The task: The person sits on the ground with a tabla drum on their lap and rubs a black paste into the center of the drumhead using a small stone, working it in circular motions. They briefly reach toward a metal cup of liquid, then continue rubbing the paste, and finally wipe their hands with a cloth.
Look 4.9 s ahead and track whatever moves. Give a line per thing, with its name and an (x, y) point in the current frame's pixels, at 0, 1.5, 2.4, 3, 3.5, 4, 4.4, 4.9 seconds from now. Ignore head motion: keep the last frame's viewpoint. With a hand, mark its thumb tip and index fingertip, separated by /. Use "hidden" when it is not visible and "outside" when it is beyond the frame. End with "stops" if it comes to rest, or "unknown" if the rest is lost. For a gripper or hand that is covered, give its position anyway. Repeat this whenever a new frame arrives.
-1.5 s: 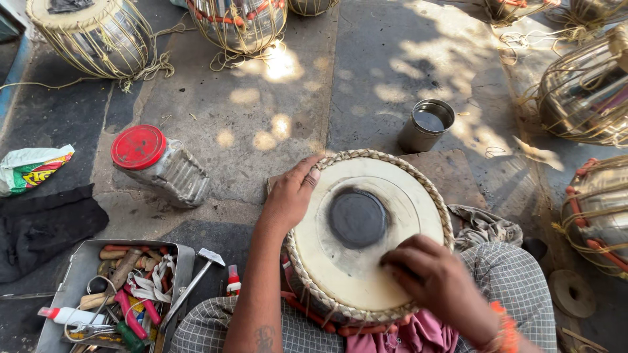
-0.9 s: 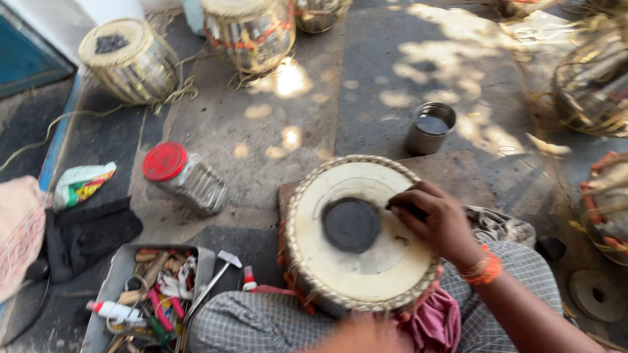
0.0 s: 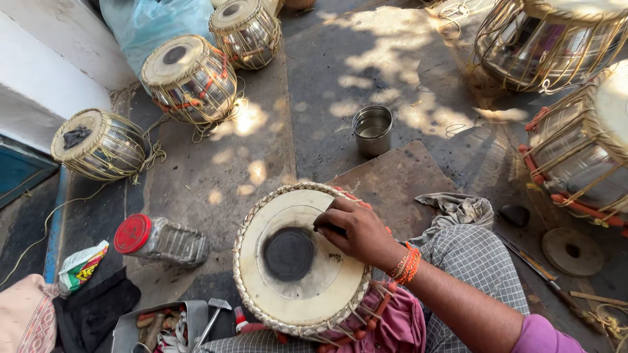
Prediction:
tabla drum with cream head, black center and braided rim: (304, 261) (304, 261) (319, 259) (338, 255) (342, 250) (345, 254) (340, 251) (341, 257)
small black rubbing stone: (332, 228) (331, 228) (330, 212) (366, 246) (363, 213) (339, 220) (373, 242) (396, 117)
left hand: (371, 301)/(361, 291) (360, 310)/(353, 300) (250, 229)/(252, 222) (293, 210)/(287, 187) (293, 211)/(275, 189) (300, 219)/(290, 195) (292, 215)/(279, 195) (296, 220)/(290, 196)
right hand: (322, 233)/(319, 224) (321, 233)/(318, 225) (320, 222)/(315, 213) (356, 252)/(357, 240) (356, 220)/(352, 210) (332, 231)/(322, 222) (368, 249)/(362, 237) (382, 121)/(385, 116)

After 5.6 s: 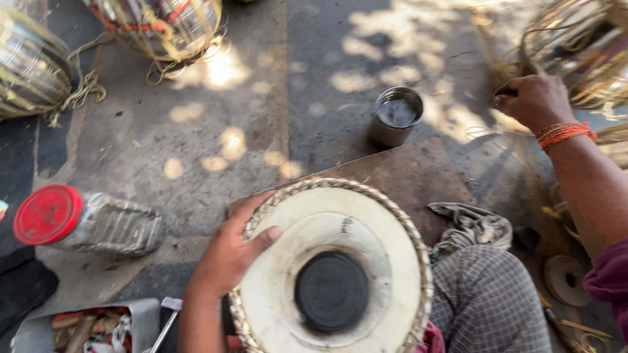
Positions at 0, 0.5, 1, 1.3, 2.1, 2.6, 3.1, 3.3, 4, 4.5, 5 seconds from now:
tabla drum with cream head, black center and braided rim: (331, 273) (324, 273) (346, 259) (349, 263) (353, 265) (348, 262) (346, 263) (345, 268) (339, 254) (343, 264) (346, 270)
small black rubbing stone: (506, 92) (579, 61) (480, 152) (460, 151) (354, 231) (404, 296) (388, 218) (359, 219) (394, 289) (386, 212) (356, 220)
left hand: (281, 229)/(273, 193) (272, 219)/(264, 194) (289, 203)/(269, 179) (294, 195)/(276, 169) (303, 202)/(288, 174) (301, 198)/(292, 170) (304, 211)/(283, 172) (302, 217)/(281, 179) (300, 204)/(277, 170) (296, 209)/(279, 175) (298, 215)/(281, 180)
right hand: (485, 93)/(494, 86) (547, 50)/(547, 54) (479, 149)/(468, 140) (469, 147)/(450, 139) (346, 240)/(334, 231) (385, 298)/(382, 282) (372, 225)/(365, 212) (350, 230)/(340, 220) (378, 286)/(375, 275) (370, 221)/(366, 209) (347, 230)/(337, 221)

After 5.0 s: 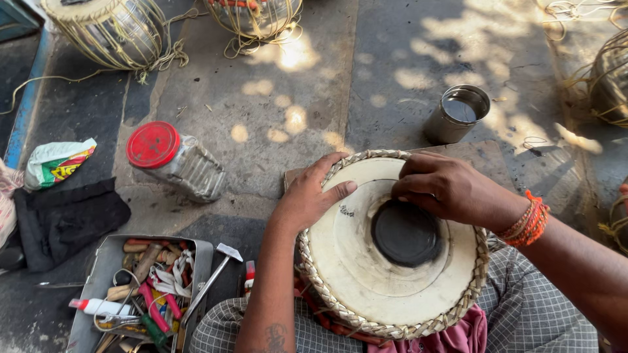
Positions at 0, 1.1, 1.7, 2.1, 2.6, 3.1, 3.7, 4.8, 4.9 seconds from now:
tabla drum with cream head, black center and braided rim: (391, 245) (389, 244) (382, 236) (392, 240) (390, 245) (383, 236) (393, 242) stops
small black rubbing stone: (414, 196) (409, 185) (441, 250) (443, 188) (413, 186) (427, 272) (408, 185) (414, 180) (394, 183)
left hand: (357, 186)/(340, 155) (355, 185)/(343, 153) (346, 177)/(331, 154) (357, 180)/(339, 150) (354, 188)/(338, 155) (347, 176)/(326, 158) (354, 182)/(340, 156) (354, 181)/(341, 147) (358, 183)/(344, 149)
right hand: (404, 205)/(395, 195) (397, 193)/(390, 181) (425, 246)/(424, 234) (420, 194)/(418, 182) (402, 194)/(397, 183) (415, 266)/(415, 255) (399, 189)/(394, 177) (397, 191)/(394, 178) (385, 190)/(379, 177)

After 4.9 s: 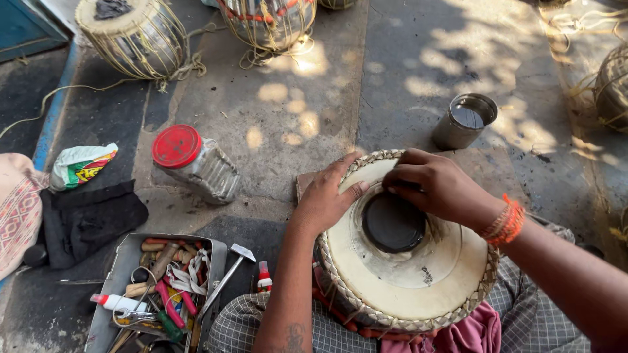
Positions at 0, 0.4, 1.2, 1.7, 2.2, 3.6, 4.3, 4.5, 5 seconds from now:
tabla drum with cream head, black center and braided rim: (405, 242) (400, 243) (402, 239) (404, 243) (391, 238) (396, 236) (391, 232) (393, 230) (415, 241)
small black rubbing stone: (405, 184) (427, 211) (449, 197) (402, 197) (468, 129) hidden hidden hidden hidden
left hand: (370, 185)/(356, 153) (361, 186)/(355, 155) (358, 179)/(347, 158) (360, 184)/(350, 162) (352, 180)/(342, 163) (352, 197)/(342, 179) (347, 186)/(338, 171) (354, 179)/(336, 150) (514, 74)/(465, 7)
right hand: (396, 191)/(391, 179) (419, 218)/(412, 203) (432, 204)/(429, 192) (393, 204)/(387, 195) (446, 152)/(448, 93) (456, 119)/(451, 117) (591, 95)/(592, 94) (582, 111)/(595, 126) (564, 128)/(570, 129)

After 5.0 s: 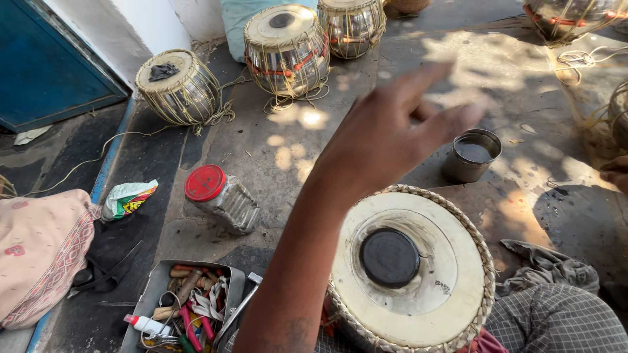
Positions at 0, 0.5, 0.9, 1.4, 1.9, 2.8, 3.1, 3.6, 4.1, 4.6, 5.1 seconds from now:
small black rubbing stone: hidden (578, 199) (587, 195) (485, 200) (401, 238) (435, 249) (439, 306) (452, 233) (417, 242) (451, 300) (453, 240)
left hand: (475, 120)/(439, 65) (351, 194)/(354, 190) (343, 200)/(335, 191) (360, 206)/(365, 190) (361, 209)/(365, 192) (357, 206)/(360, 190) (352, 200)/(349, 193) (363, 204)/(363, 189) (362, 209)/(365, 191) (361, 205)/(360, 190) (366, 208)/(361, 186)
right hand: (578, 160)/(587, 161) (555, 200)/(558, 192) (563, 199)/(562, 189) (477, 207)/(470, 195) (393, 244)/(381, 236) (429, 255)/(424, 243) (428, 300)/(424, 289) (437, 241)/(433, 229) (410, 250)/(399, 238) (438, 300)/(437, 286) (438, 246)/(433, 234)

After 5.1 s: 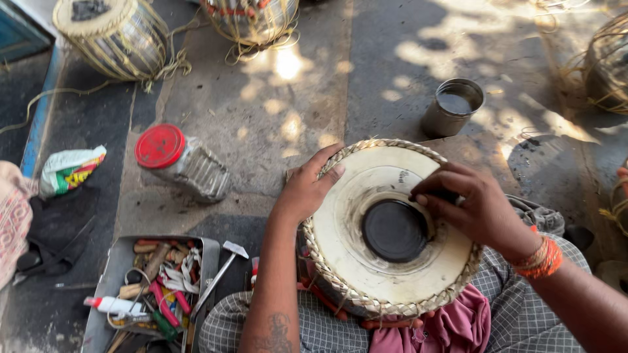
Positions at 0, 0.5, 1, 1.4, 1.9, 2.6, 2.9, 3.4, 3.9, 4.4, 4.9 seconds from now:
tabla drum with cream head, black center and braided rim: (391, 229) (393, 233) (373, 202) (382, 226) (391, 234) (384, 228) (388, 222) (387, 232) (392, 235) (391, 232) (387, 228)
small black rubbing stone: (436, 196) (417, 203) (414, 227) (438, 193) (402, 197) (441, 215) (446, 238) (453, 195) (413, 185) (427, 193) (446, 256)
left hand: (345, 167)/(339, 144) (343, 171)/(340, 149) (318, 162)/(313, 159) (337, 164)/(334, 148) (342, 165)/(340, 148) (338, 160)/(333, 151) (332, 156)/(327, 151) (340, 167)/(337, 146) (340, 166)/(338, 149) (340, 164)/(339, 148) (337, 160)/(338, 143)
right hand: (420, 203)/(415, 191) (407, 209)/(399, 196) (402, 220)/(404, 215) (424, 197)/(423, 189) (393, 205)/(382, 194) (430, 220)/(428, 208) (431, 237)/(431, 226) (436, 197)/(436, 189) (401, 192)/(394, 182) (415, 200)/(409, 186) (427, 254)/(427, 243)

